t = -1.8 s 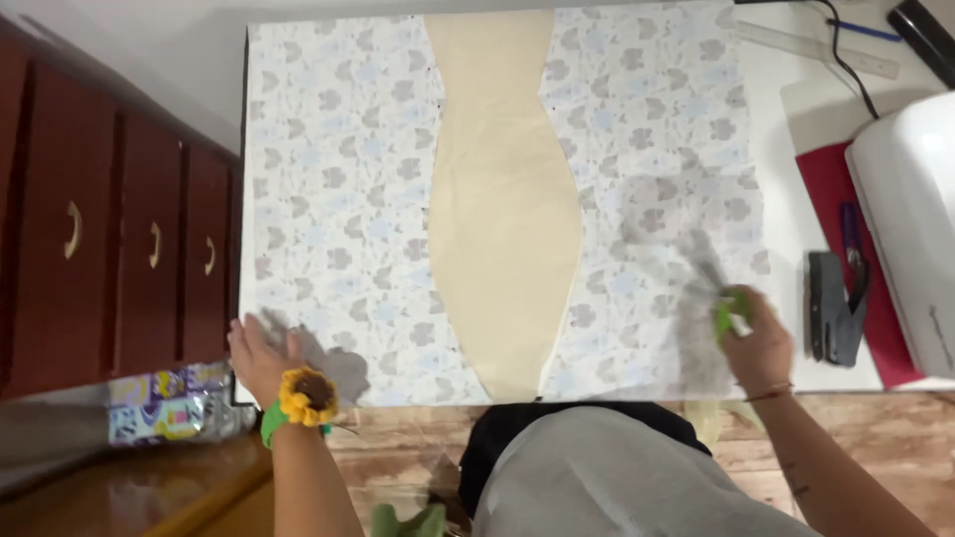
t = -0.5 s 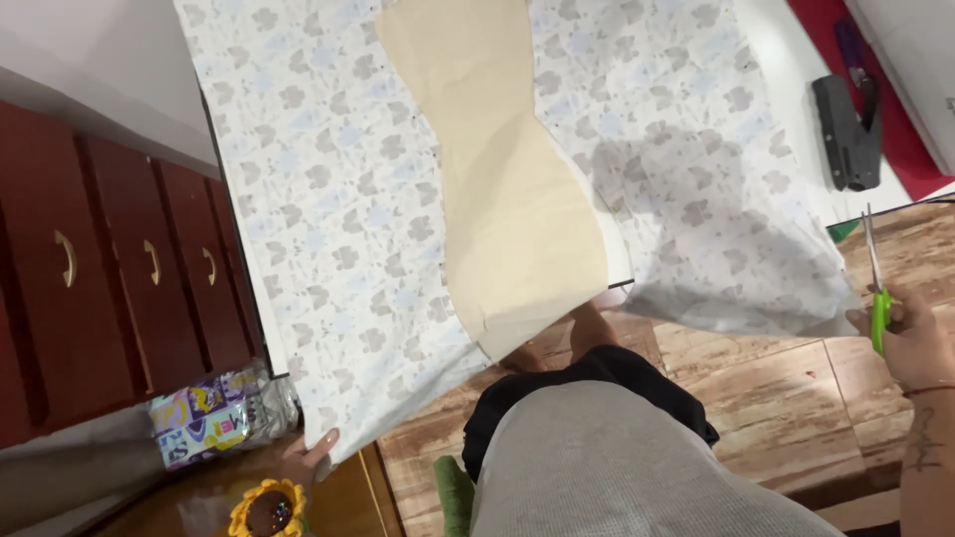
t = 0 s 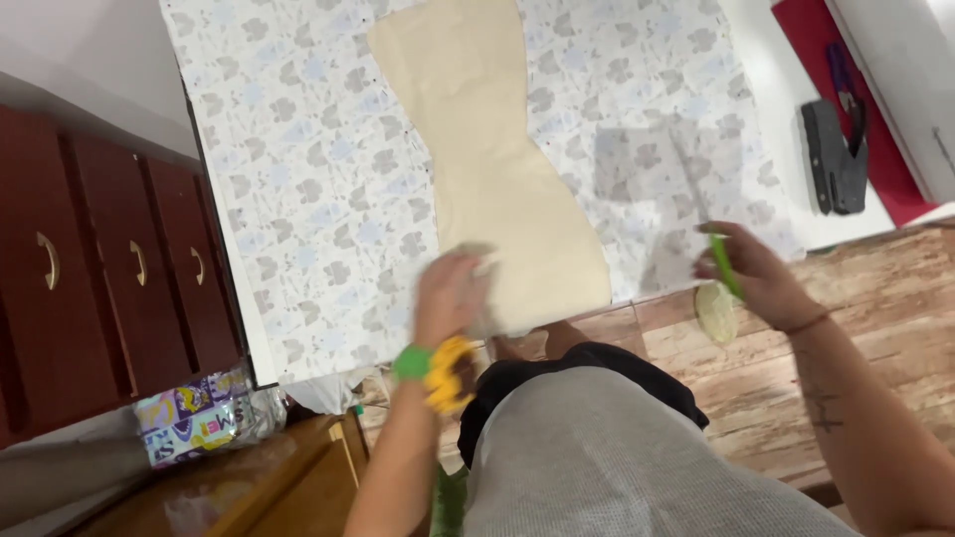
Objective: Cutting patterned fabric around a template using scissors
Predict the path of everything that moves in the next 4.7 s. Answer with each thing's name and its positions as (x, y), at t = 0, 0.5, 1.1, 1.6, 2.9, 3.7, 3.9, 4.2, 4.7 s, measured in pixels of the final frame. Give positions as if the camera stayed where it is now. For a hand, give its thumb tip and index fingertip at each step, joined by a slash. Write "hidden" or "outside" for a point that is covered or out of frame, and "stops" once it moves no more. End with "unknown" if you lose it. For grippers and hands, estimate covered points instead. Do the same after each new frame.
green-handled scissors: (713, 236) (625, 185) (549, 186) (533, 131) (535, 124) (537, 112) (530, 85) (537, 98) (536, 66)
left hand: (491, 270)/(493, 253) (557, 225)/(546, 223) (548, 225)/(541, 230) (550, 220)/(538, 227) (550, 213)/(536, 222) (548, 216)/(537, 227) (546, 217)/(535, 230) (548, 219)/(535, 231) (552, 223)/(540, 233)
right hand: (704, 265)/(696, 236) (632, 193)/(619, 210) (553, 201)/(543, 192) (519, 127)/(508, 148) (531, 125)/(532, 129) (533, 119)/(527, 134) (523, 88)/(522, 109) (532, 105)/(529, 126) (526, 60)/(522, 93)

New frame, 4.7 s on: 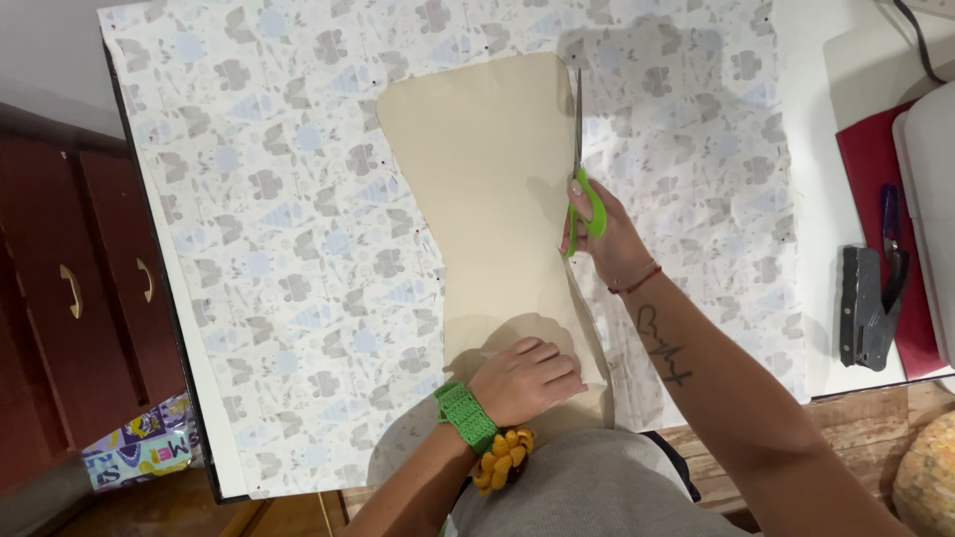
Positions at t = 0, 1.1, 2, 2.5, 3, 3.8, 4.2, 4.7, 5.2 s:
green-handled scissors: (580, 178) (585, 173) (592, 139) (592, 100) (604, 88) (624, 44) (623, 33) (592, 39) (594, 34)
left hand: (584, 382)/(566, 383) (583, 384)/(565, 385) (581, 383)/(569, 385) (582, 375)/(571, 383) (579, 365)/(574, 375) (588, 369)/(574, 371) (594, 366)/(575, 371) stops
right hand: (571, 176)/(556, 197) (573, 184)/(565, 194) (583, 152)/(570, 163) (589, 107)/(581, 131) (608, 107)/(596, 122) (646, 64)/(625, 74) (645, 51)/(625, 68) (616, 52)/(599, 69) (620, 51)/(603, 67)

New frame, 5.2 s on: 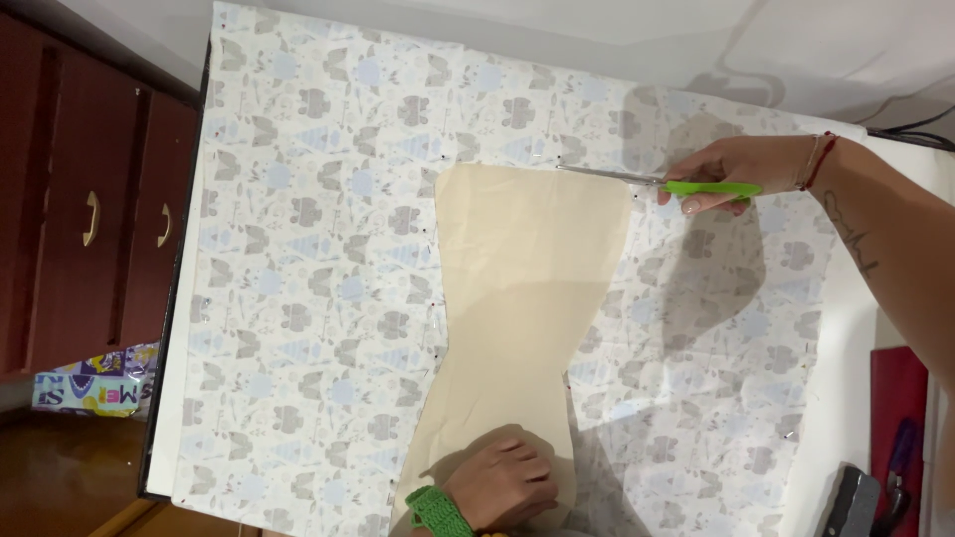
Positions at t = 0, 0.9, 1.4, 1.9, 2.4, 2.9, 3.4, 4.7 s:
green-handled scissors: (664, 183) (635, 180) (605, 174) (608, 173) (575, 171) (573, 171) (550, 165) (529, 161)
left hand: (559, 494)/(540, 496) (557, 493)/(543, 495) (554, 490)/(543, 496) (553, 487)/(544, 491) (544, 475)/(541, 487) (554, 487)/(545, 488) (553, 479)/(548, 480) (558, 469)/(563, 466)
right hand: (684, 209)/(662, 215) (653, 206)/(644, 210) (622, 200)/(629, 202) (624, 200)/(620, 205) (588, 195)/(578, 197) (591, 197)/(589, 202) (561, 185)/(580, 184) (544, 182)/(549, 184)

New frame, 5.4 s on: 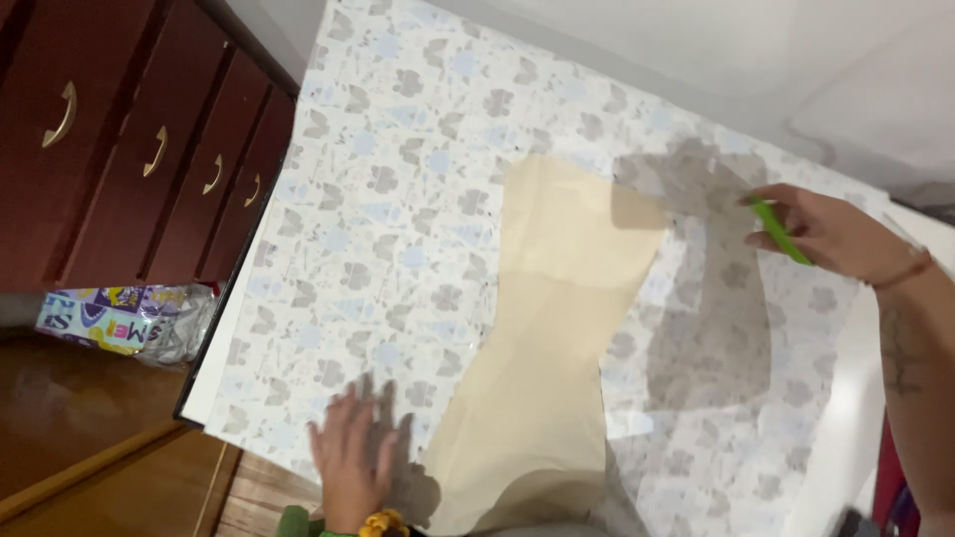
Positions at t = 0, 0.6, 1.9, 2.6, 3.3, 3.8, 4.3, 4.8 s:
green-handled scissors: (764, 213) (825, 468) outside (835, 492) (805, 383) (772, 285) (788, 257) (877, 212)
white patterned fabric: (549, 298) (543, 338) (522, 369) (543, 435) (527, 390) (528, 350) (526, 353) (613, 258)
beige template: (543, 352) (537, 381) (507, 414) (504, 483) (503, 452) (516, 399) (481, 413) (428, 215)
left hand: (394, 439)/(375, 401) (285, 479)/(227, 475) (325, 352)/(303, 302) (352, 515)/outside (384, 464)/(431, 411) (378, 440)/(402, 414) (262, 511)/(290, 482) outside
right hand: (746, 241)/(740, 208) (795, 480)/(826, 461) outside (811, 513)/(853, 496) (805, 411)/(827, 383) (758, 300)/(793, 284) (787, 285)/(810, 256) (889, 249)/(898, 209)

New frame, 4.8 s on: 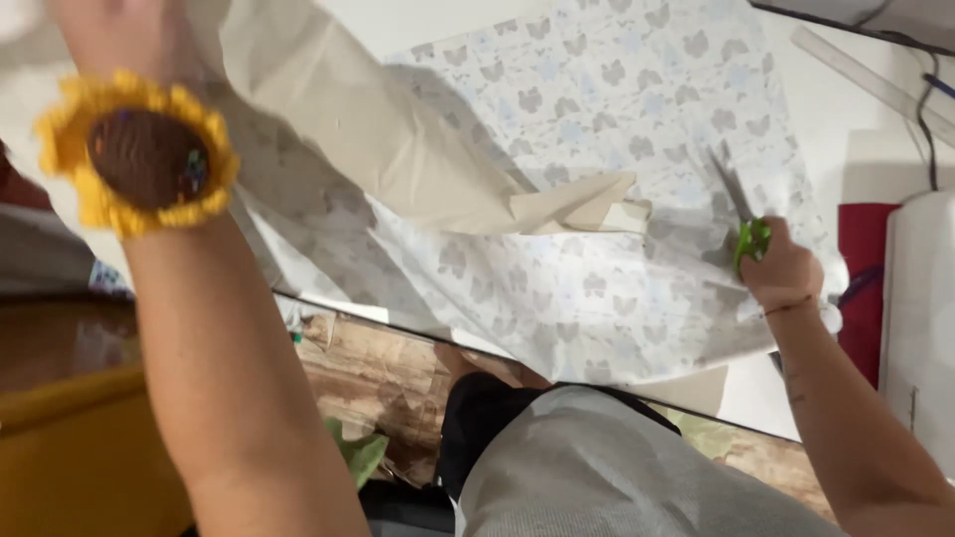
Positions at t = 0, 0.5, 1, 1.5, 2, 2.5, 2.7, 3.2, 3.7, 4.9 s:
green-handled scissors: (746, 224) (738, 211) (551, 19) outside outside (696, 299) (647, 369) (589, 384) (551, 367) (573, 331)
white patterned fabric: (522, 209) (506, 211) (499, 203) (502, 197) (527, 149) (567, 153) (550, 187) (474, 245) (486, 246) (486, 246)
beige template: (395, 149) (435, 138) (415, 153) (428, 158) (445, 122) (500, 71) (486, 106) (413, 165) stops
left hand: (143, 3)/outside (226, 98)/(183, 154) (199, 158)/(167, 102) (208, 121)/(200, 114) (239, 46)/outside (486, 235)/(512, 208) (487, 258)/(483, 246) (540, 308)/(547, 292) (543, 317)/(548, 312) (545, 314)/(544, 314)
right hand: (747, 253)/(763, 225) (741, 228)/(750, 214) (562, 40)/(559, 9) outside outside (693, 314)/(700, 284) (640, 375)/(645, 349) (566, 404)/(589, 401) (549, 377)/(531, 368) (563, 336)/(552, 341)

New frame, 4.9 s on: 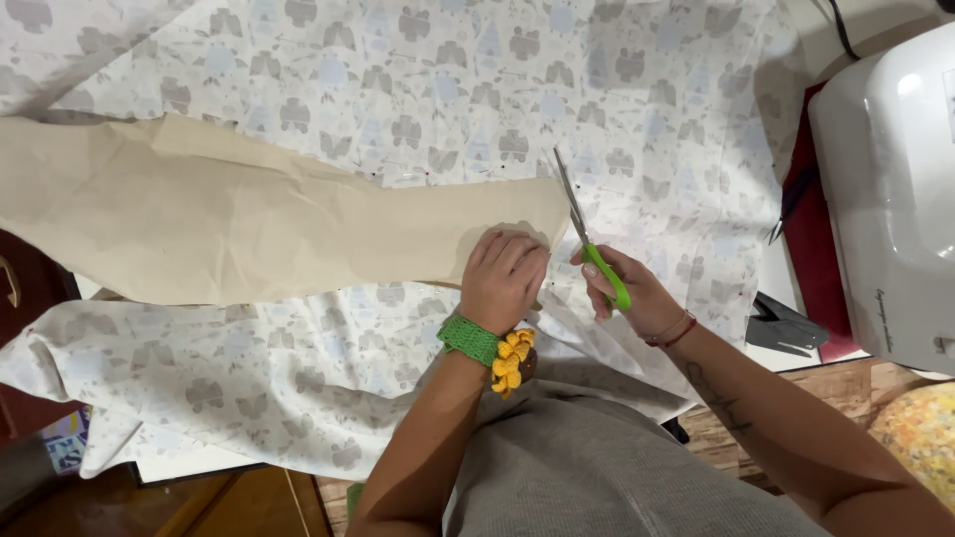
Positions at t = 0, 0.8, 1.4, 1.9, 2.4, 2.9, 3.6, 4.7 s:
green-handled scissors: (588, 246) (595, 209) (613, 199) (619, 179) (596, 171) (598, 171) (563, 177) (532, 178)
left hand: (545, 254)/(543, 255) (541, 256)/(545, 252) (540, 258)/(545, 258) (536, 262)/(540, 264) (541, 262)/(543, 263) (542, 264)/(543, 266) (543, 267)/(547, 263) (544, 279)/(547, 272)
right hand: (582, 261)/(574, 273) (601, 229)/(586, 230) (628, 224)/(613, 210) (639, 202)/(622, 205) (615, 188)/(595, 199) (626, 194)/(608, 198) (585, 195)/(563, 191) (550, 202)/(527, 188)

